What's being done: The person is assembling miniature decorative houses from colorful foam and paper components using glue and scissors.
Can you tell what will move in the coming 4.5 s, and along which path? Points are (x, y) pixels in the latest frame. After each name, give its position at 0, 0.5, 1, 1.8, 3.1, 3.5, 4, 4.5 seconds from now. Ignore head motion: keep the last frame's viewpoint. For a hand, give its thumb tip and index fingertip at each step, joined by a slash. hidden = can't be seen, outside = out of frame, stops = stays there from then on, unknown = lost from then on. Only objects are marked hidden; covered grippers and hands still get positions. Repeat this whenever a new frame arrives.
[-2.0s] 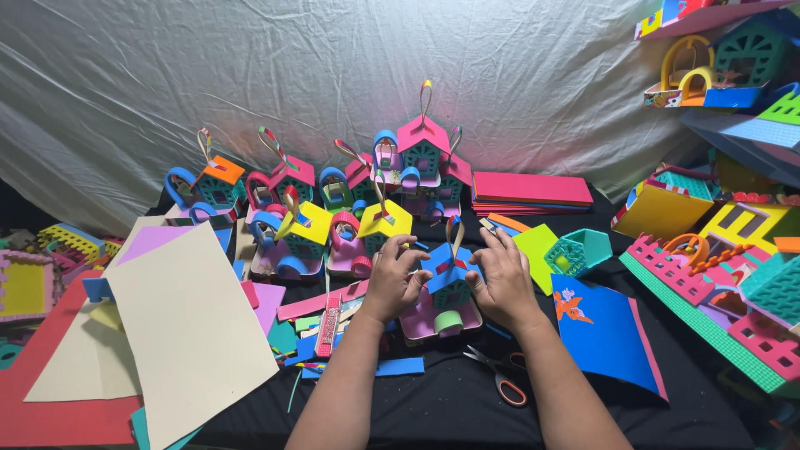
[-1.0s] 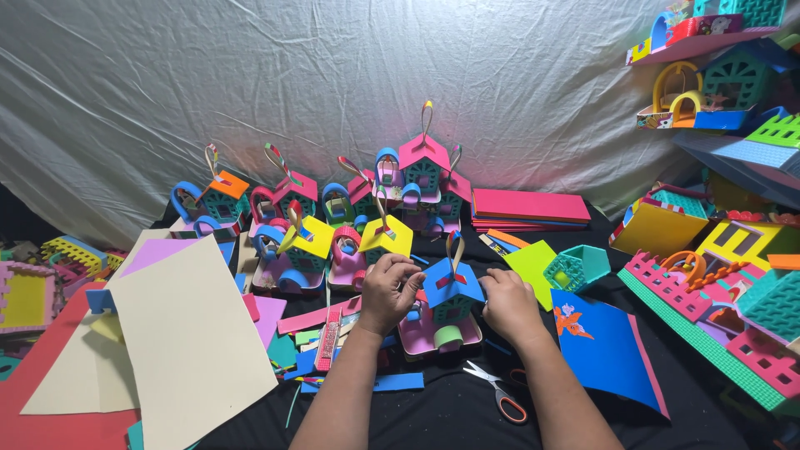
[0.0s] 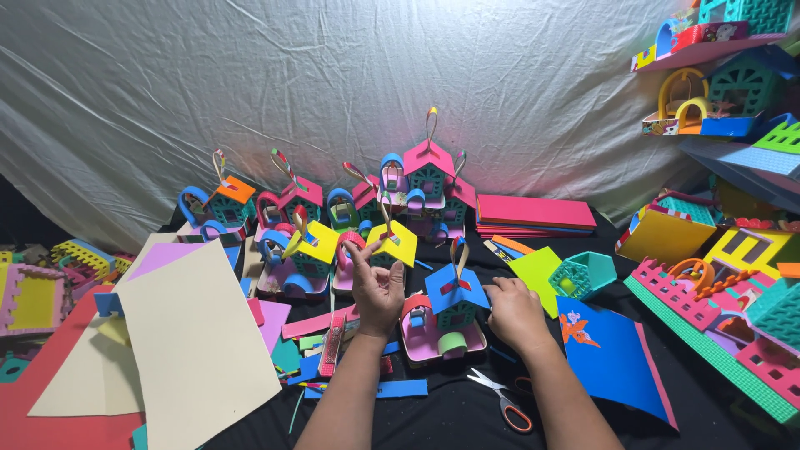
left hand: (397, 264)/(346, 241) (367, 260)/(312, 252) (338, 262)/(290, 263) (329, 261)/(285, 265) (356, 255)/(317, 248) (353, 249)/(354, 244) (376, 293)/(388, 283) (374, 290)/(388, 283)

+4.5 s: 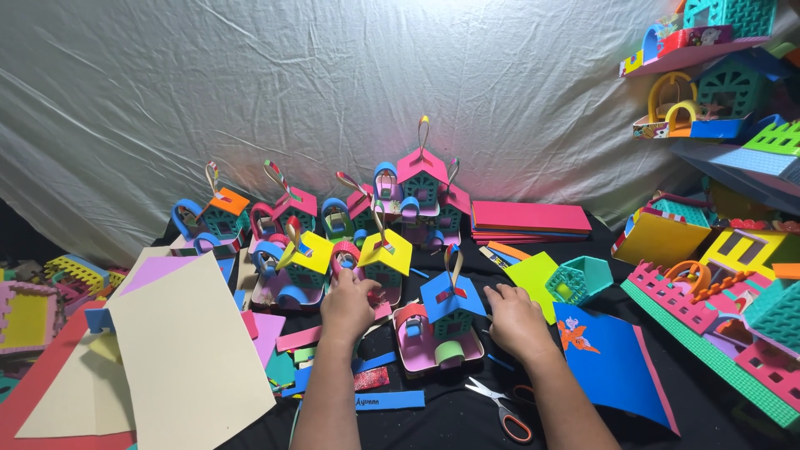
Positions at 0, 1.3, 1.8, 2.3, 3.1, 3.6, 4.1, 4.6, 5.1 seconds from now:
left hand: (369, 301)/(383, 293) (343, 301)/(358, 284) (364, 301)/(383, 289) (367, 296)/(382, 285) (404, 296)/(403, 292) (418, 323)/(405, 300) (407, 300)/(403, 294) (408, 304)/(405, 295) (412, 312)/(415, 307)
right hand: (509, 316)/(488, 291) (512, 317)/(490, 288) (512, 318)/(490, 288) (511, 319)/(490, 289) (511, 313)/(492, 291) (490, 298)/(464, 285) (443, 275)/(468, 249) (458, 245)/(459, 264) (464, 265)/(478, 242)

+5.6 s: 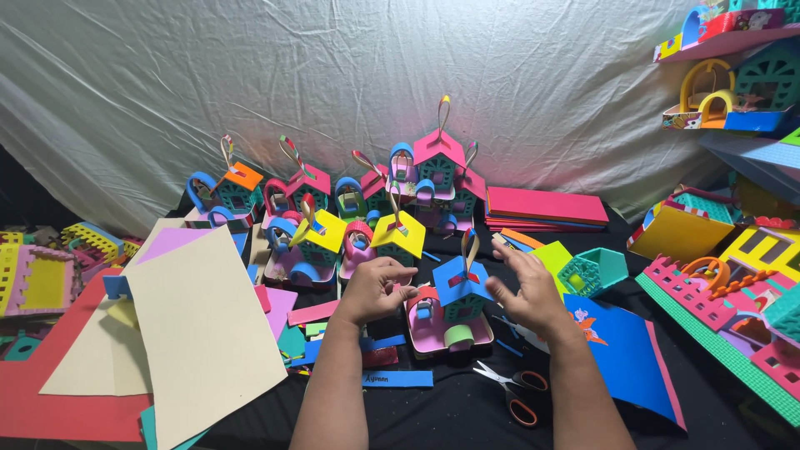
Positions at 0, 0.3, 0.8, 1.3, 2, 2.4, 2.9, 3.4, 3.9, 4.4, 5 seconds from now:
miniature foam house with blue roof on pink base: (455, 306) (455, 306) (458, 308) (472, 279) (468, 270) (466, 254) (466, 250) (473, 255) (496, 244) (474, 254) (472, 255)
left hand: (418, 290)/(417, 270) (390, 254)/(379, 228) (404, 264)/(403, 251) (414, 269)/(413, 253) (433, 269)/(436, 252) (432, 273)/(416, 243) (425, 259)/(424, 240) (419, 255)/(414, 245) (407, 258)/(408, 260) (377, 245)/(386, 248) (358, 239)/(365, 246)
right hand: (483, 277)/(492, 241) (459, 319)/(472, 252) (474, 314)/(475, 246) (492, 267)/(507, 230) (499, 252)/(505, 248) (510, 245)/(516, 238) (481, 269)/(489, 239) (495, 272)/(488, 251) (518, 257)/(516, 244) (514, 261)/(519, 257) (485, 293)/(488, 271)

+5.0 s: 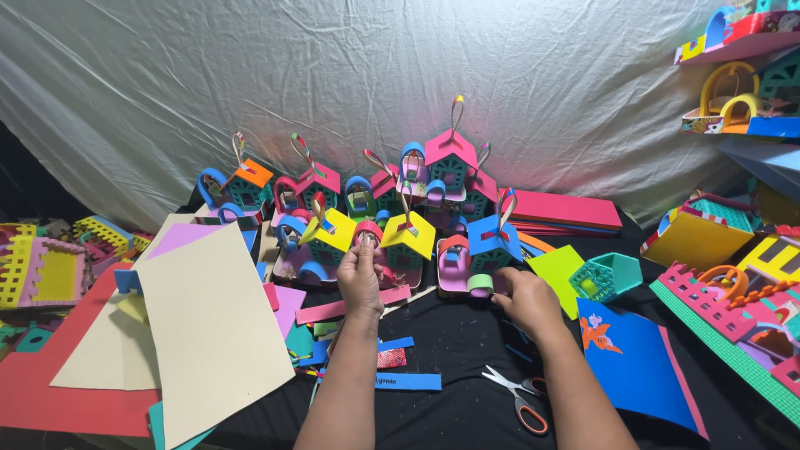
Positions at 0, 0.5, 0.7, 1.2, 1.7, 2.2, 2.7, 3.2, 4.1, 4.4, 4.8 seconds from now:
miniature foam house with blue roof on pink base: (482, 257) (484, 257) (485, 255) (494, 243) (494, 245) (494, 245) (494, 245) (494, 245) (485, 247) stops
left hand: (369, 239)/(375, 246) (374, 241)/(379, 249) (376, 241)/(380, 249) (377, 242)/(382, 246) (378, 243)/(383, 246) (378, 243)/(383, 246) (378, 241)/(383, 244) (365, 241)/(372, 243) (367, 240)/(373, 241) (360, 239)/(368, 242) (451, 270)/(453, 266)
right hand: (495, 297)/(498, 274) (490, 297)/(490, 276) (493, 293)/(493, 275) (502, 275)/(517, 245) (507, 290)/(506, 282) (484, 291)/(480, 276) (479, 289)/(469, 273) (550, 279)/(550, 276) (521, 272)/(512, 272) (517, 274)/(508, 274) (470, 285)/(462, 276)

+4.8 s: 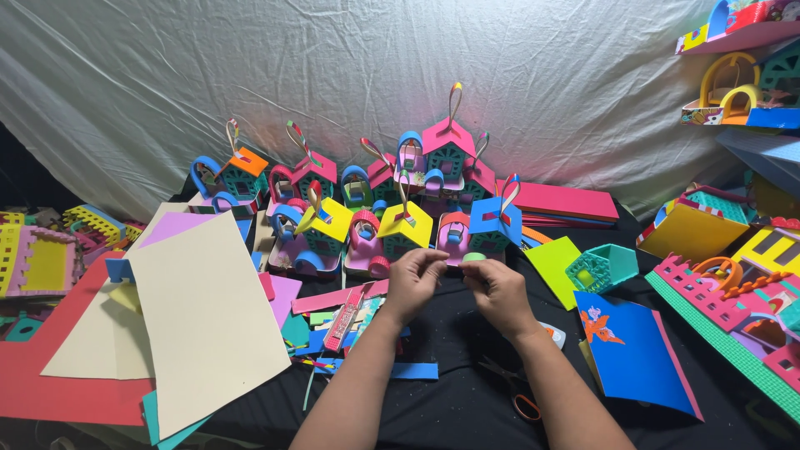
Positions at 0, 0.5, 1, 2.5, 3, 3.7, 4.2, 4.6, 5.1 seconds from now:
miniature foam house with blue roof on pink base: (482, 238) (482, 238) (482, 238) (482, 238) (482, 238) (483, 237) (525, 216) (522, 223) (513, 229)
left hand: (448, 261)/(450, 256) (446, 278)/(446, 262) (451, 274)/(454, 270) (446, 271)/(449, 268) (430, 251)/(426, 263) (404, 243)/(404, 239) (403, 242)/(404, 238) (369, 249)/(370, 247) (386, 292)/(380, 283)
right hand: (467, 276)/(459, 266) (477, 273)/(475, 264) (475, 274)/(471, 262) (461, 283)/(453, 269) (468, 275)/(468, 272) (501, 278)/(501, 271) (543, 262)/(544, 258) (548, 263)/(549, 257) (542, 268)/(541, 261)

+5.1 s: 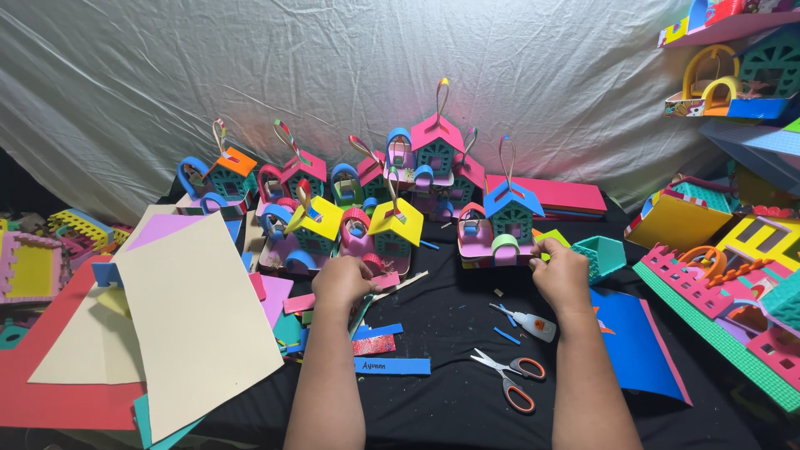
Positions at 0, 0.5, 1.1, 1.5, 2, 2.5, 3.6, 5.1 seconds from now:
miniature foam house with blue roof on pink base: (504, 224) (507, 221) (505, 221) (520, 214) (510, 213) (479, 258) (469, 253) (505, 230)
left hand: (379, 290)/(373, 280) (386, 302)/(373, 292) (372, 262)/(362, 272) (389, 259)/(380, 267) (442, 303)/(440, 295) (435, 289)/(431, 285) (434, 293)/(424, 285) (425, 263)/(419, 261)
right hand: (534, 261)/(532, 254) (536, 258)/(534, 252) (534, 258)/(533, 252) (544, 255)/(545, 248) (540, 255)/(539, 247) (522, 282)/(517, 271) (498, 264)/(500, 273) (531, 250)/(539, 244)

